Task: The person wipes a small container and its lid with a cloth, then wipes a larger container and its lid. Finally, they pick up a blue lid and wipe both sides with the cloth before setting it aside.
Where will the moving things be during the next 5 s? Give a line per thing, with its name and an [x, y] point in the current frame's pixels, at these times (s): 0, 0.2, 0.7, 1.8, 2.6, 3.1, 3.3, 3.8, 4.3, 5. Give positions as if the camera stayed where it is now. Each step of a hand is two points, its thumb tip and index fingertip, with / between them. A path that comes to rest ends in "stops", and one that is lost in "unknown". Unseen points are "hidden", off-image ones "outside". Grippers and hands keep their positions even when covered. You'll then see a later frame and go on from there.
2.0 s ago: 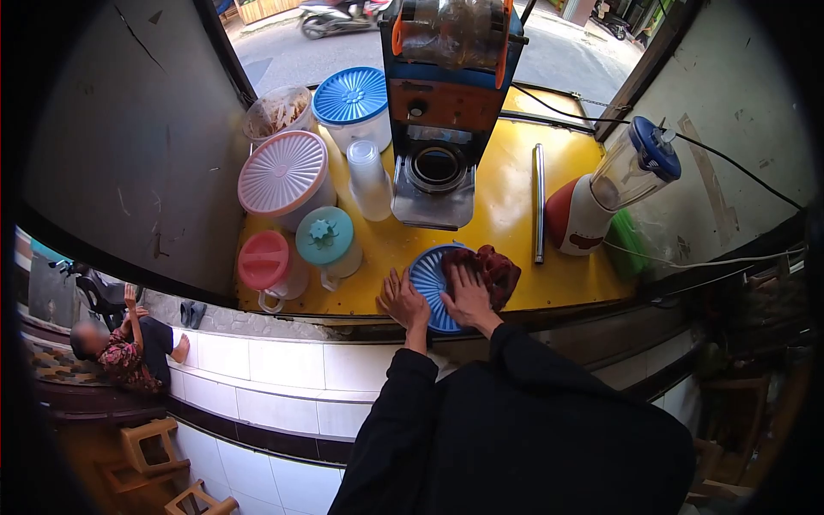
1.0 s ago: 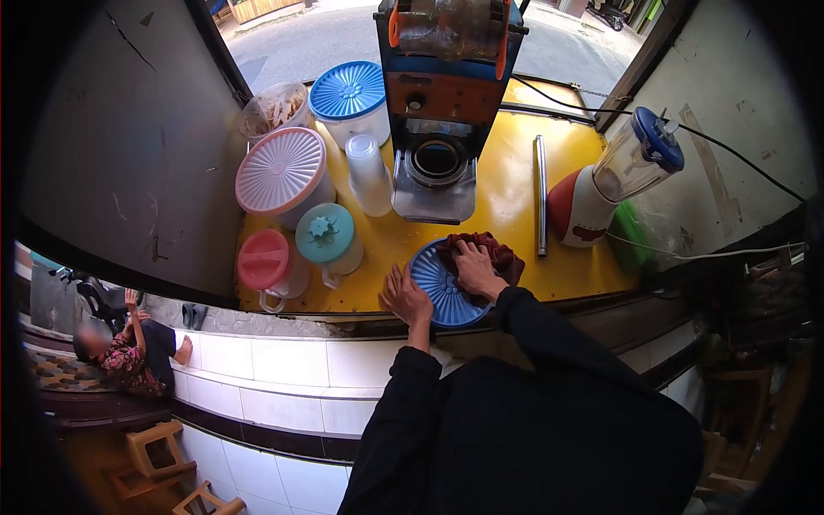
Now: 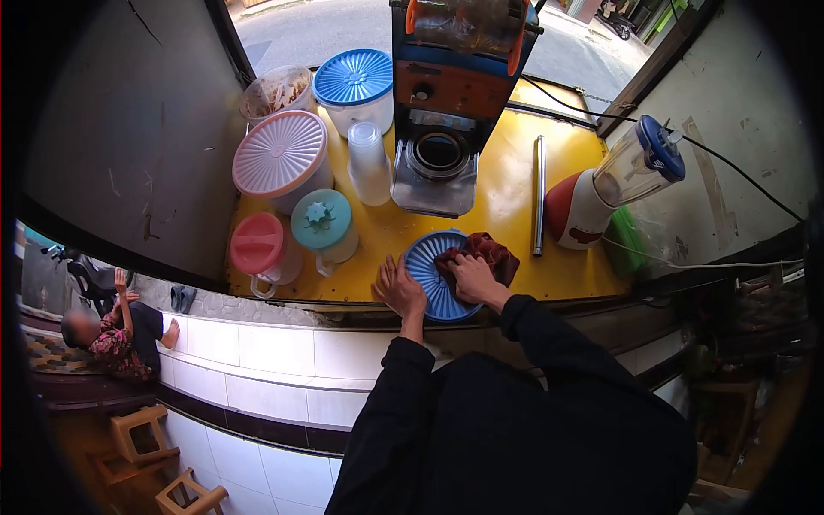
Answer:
right hand: [460, 282]/[450, 266] [461, 277]/[450, 258] [461, 276]/[461, 269] [470, 247]/[455, 236] [457, 273]/[462, 275] [457, 252]/[448, 243] [460, 255]/[458, 251] [455, 252]/[455, 251] [457, 260]/[453, 261] [463, 248]/[449, 242]

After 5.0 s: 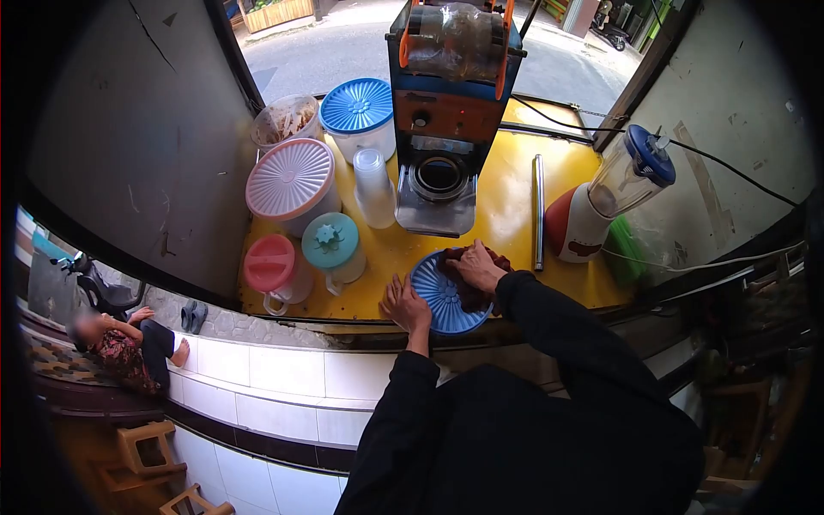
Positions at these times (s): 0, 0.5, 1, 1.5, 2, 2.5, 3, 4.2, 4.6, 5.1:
right hand: [465, 266]/[452, 261] [474, 288]/[462, 282] [472, 277]/[474, 274] [470, 275]/[472, 274] [470, 286]/[462, 277] [470, 293]/[458, 278] [462, 299]/[455, 286] [439, 314]/[438, 287] stops

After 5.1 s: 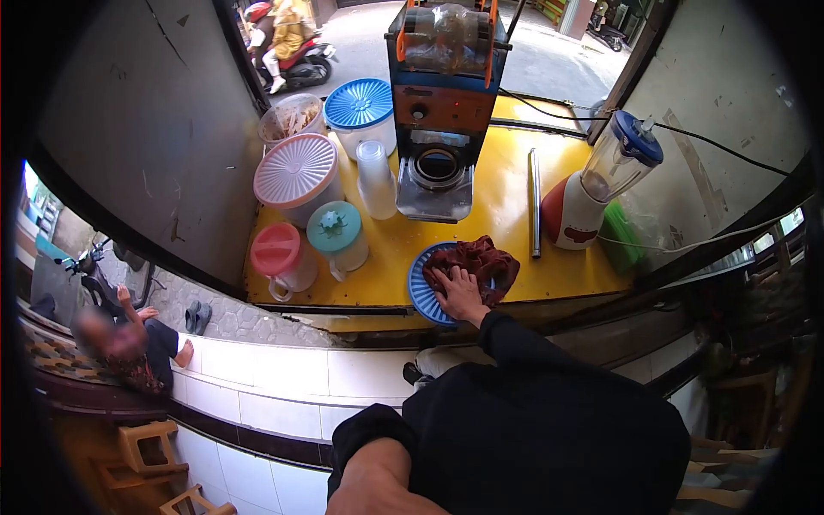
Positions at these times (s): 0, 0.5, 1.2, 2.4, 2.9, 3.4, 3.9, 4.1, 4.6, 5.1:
dark red cloth: [476, 267] [471, 260] [484, 261] [480, 255] [505, 256] [519, 244] [497, 254] [502, 251] [500, 273] [497, 272]
round blue ribbed lid: [451, 285] [451, 285] [465, 293] [475, 285] [471, 280] [467, 282] [465, 280] [468, 279] [469, 281] hidden
right hand: [439, 295]/[436, 269] [435, 282]/[429, 260] [483, 295]/[464, 281] [452, 289]/[449, 271] [502, 295]/[503, 282] [526, 236]/[518, 232] [467, 274]/[455, 261] [487, 276]/[473, 270] [490, 321]/[474, 314] [485, 319]/[467, 312]

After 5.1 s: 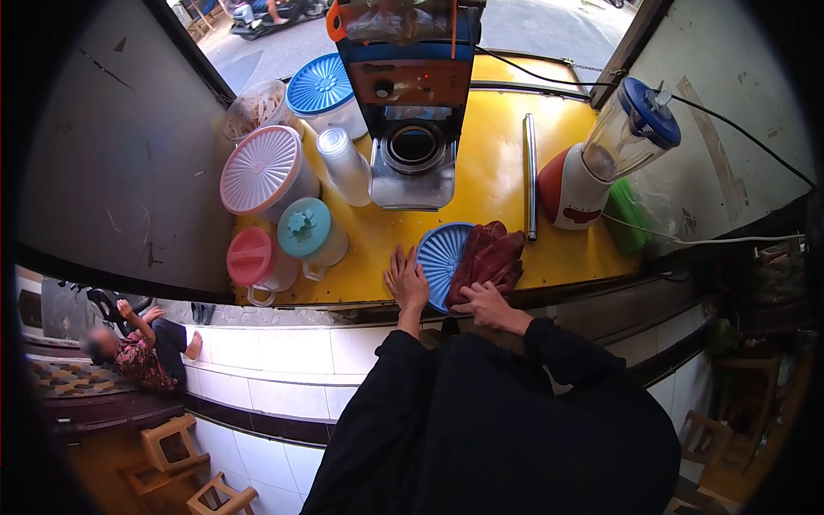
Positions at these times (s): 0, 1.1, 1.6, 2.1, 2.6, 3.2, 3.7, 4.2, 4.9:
dark red cloth: [487, 260] [486, 255] [486, 250] [486, 256] [486, 255] [494, 254] [493, 260] [493, 250] [488, 242]
right hand: [473, 312]/[454, 305] [474, 294]/[460, 290] [477, 287]/[463, 282] [476, 297]/[458, 298] [477, 294]/[460, 293] [483, 281]/[480, 275] [472, 306]/[474, 298] [470, 279]/[469, 270] [492, 264]/[492, 259]

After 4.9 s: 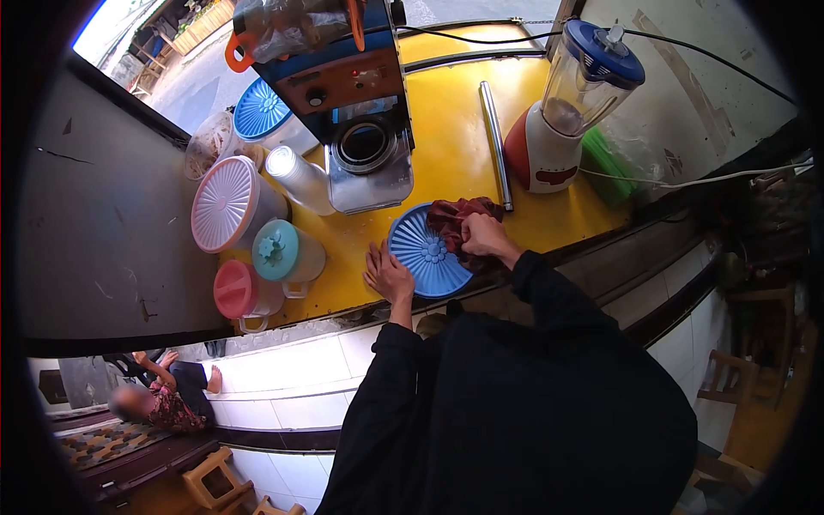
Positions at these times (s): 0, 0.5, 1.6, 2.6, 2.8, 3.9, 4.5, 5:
right hand: [469, 245]/[468, 241] [463, 272]/[462, 266] [459, 243]/[463, 237] [448, 256]/[448, 245] [462, 268]/[461, 260] [476, 264]/[472, 253] [465, 262]/[463, 252] [451, 237]/[456, 231]

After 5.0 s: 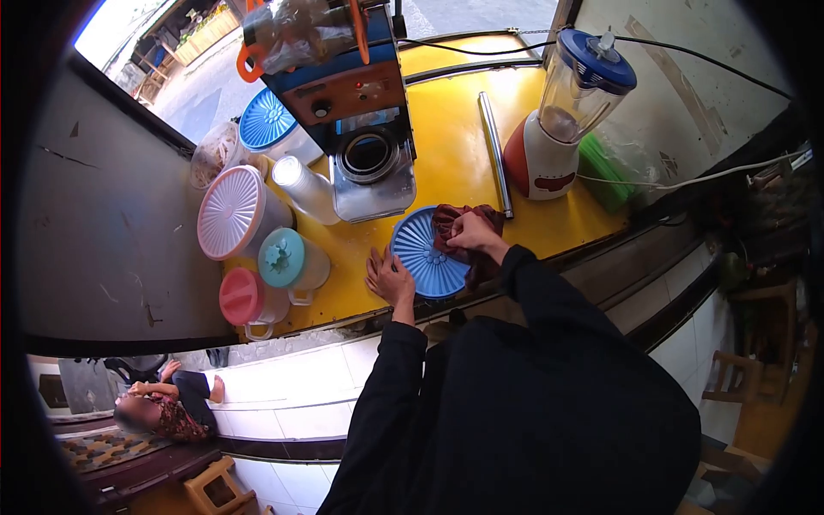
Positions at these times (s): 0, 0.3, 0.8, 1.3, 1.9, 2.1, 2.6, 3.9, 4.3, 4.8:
right hand: [453, 244]/[458, 239] [481, 255]/[479, 249] [460, 260]/[458, 252] [471, 262]/[469, 254] [476, 256]/[474, 251] [469, 253]/[467, 247] [472, 260]/[471, 254] [438, 272]/[433, 267] [423, 268]/[418, 266] [439, 236]/[439, 233]

